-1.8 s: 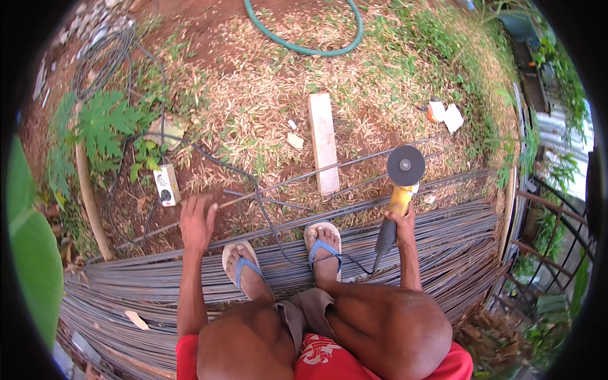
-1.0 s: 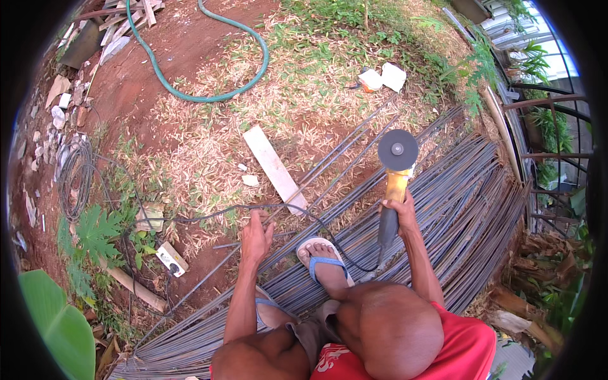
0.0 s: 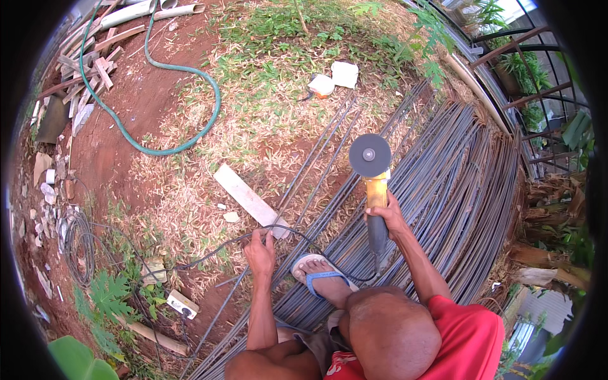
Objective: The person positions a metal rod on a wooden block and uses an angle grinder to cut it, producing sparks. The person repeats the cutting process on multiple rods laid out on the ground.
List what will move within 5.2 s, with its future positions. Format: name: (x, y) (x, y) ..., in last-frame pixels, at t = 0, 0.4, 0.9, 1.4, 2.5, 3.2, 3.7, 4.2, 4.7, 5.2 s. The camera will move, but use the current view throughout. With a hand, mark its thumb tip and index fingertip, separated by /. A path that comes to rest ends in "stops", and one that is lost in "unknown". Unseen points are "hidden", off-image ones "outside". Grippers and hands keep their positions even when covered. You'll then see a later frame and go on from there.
yellow angle grinder: (375, 190) (372, 190) (370, 191) (372, 195) (357, 194) (321, 206) stops
long metal rod: (269, 233) (269, 225) (267, 226) (268, 227) (263, 237) (256, 259) (252, 260) stops
right hand: (368, 210)/(371, 190) (366, 210)/(368, 191) (364, 211)/(367, 193) (365, 214)/(366, 193) (357, 216)/(354, 185) (331, 228)/(327, 198) stops

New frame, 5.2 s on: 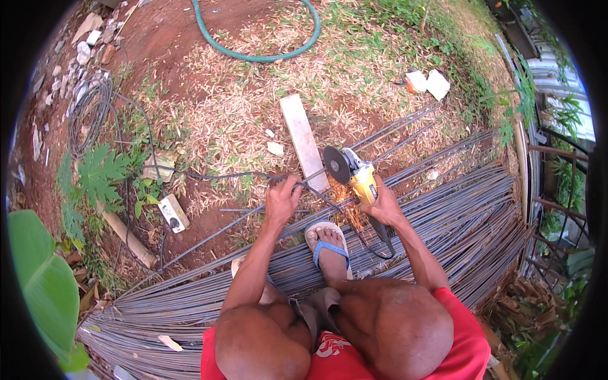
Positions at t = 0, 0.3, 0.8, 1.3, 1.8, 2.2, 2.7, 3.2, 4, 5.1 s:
yellow angle grinder: (363, 184) (363, 184) (368, 182) (369, 179) (370, 183) (371, 179) (369, 180) (372, 184) (370, 174) (370, 177)

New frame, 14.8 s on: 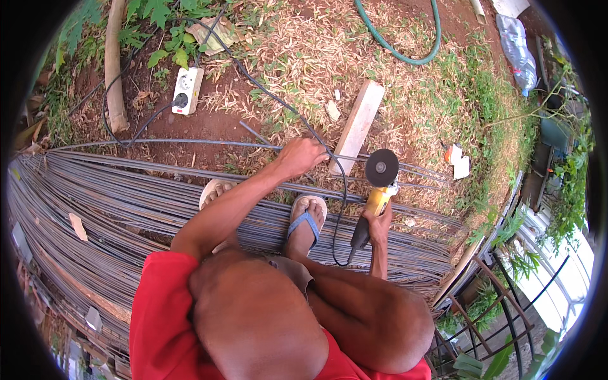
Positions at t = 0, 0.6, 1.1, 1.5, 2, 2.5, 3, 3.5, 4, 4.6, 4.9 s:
yellow angle grinder: (377, 199) (393, 219) (396, 221) (398, 230) (395, 228) (394, 229) (395, 229) (396, 230) (394, 229) stops
long metal rod: (270, 146) (264, 147) (304, 161) (318, 164) (318, 164) (318, 164) (286, 158) (313, 158) (324, 154) (328, 152) (329, 152)
wooden block: (358, 126) (358, 126) (358, 126) (358, 127) (342, 124) (353, 126) stops
left hand: (324, 159)/(320, 153) (237, 148)/(234, 145) (305, 165)/(303, 160) (344, 107)/(372, 119) (330, 114)/(355, 120) (304, 124)/(311, 110) (236, 155)/(226, 155) (334, 164)/(327, 160) (336, 161)/(339, 154) stops
right hand: (364, 211)/(376, 196) (378, 227)/(383, 219) (381, 228)/(385, 219) (384, 237)/(387, 229) (381, 234)/(386, 224) (380, 235)/(384, 226) (380, 234)/(385, 226) (383, 234)/(388, 226) (382, 233)/(387, 226) stops

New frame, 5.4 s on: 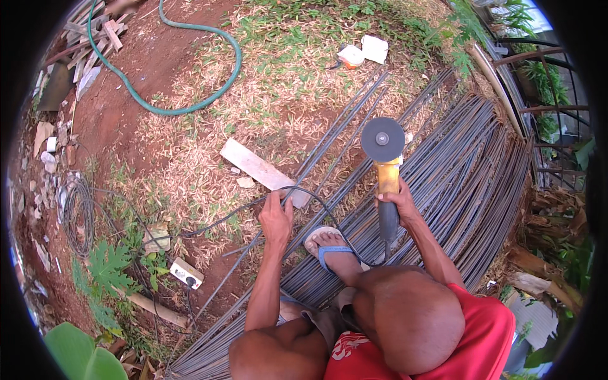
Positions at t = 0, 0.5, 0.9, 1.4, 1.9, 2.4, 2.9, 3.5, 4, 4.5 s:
yellow angle grinder: (388, 175) (360, 181) (340, 183) (340, 182) (339, 183) (343, 182) (349, 178) stops
long metal rod: (283, 200) (275, 210) (266, 228) (264, 229) (262, 233) (264, 234) (268, 230) stops
left hand: (288, 197)/(281, 191) (282, 206)/(276, 199) (283, 205)/(277, 199) (283, 205)/(277, 199) (284, 206)/(277, 199) (286, 207)/(277, 213) (288, 203)/(285, 207) stops
right hand: (379, 196)/(381, 177) (361, 206)/(359, 172) (346, 207)/(348, 177) (346, 207)/(347, 176) (345, 206)/(346, 176) (350, 205)/(347, 178) (356, 200)/(352, 172) stops

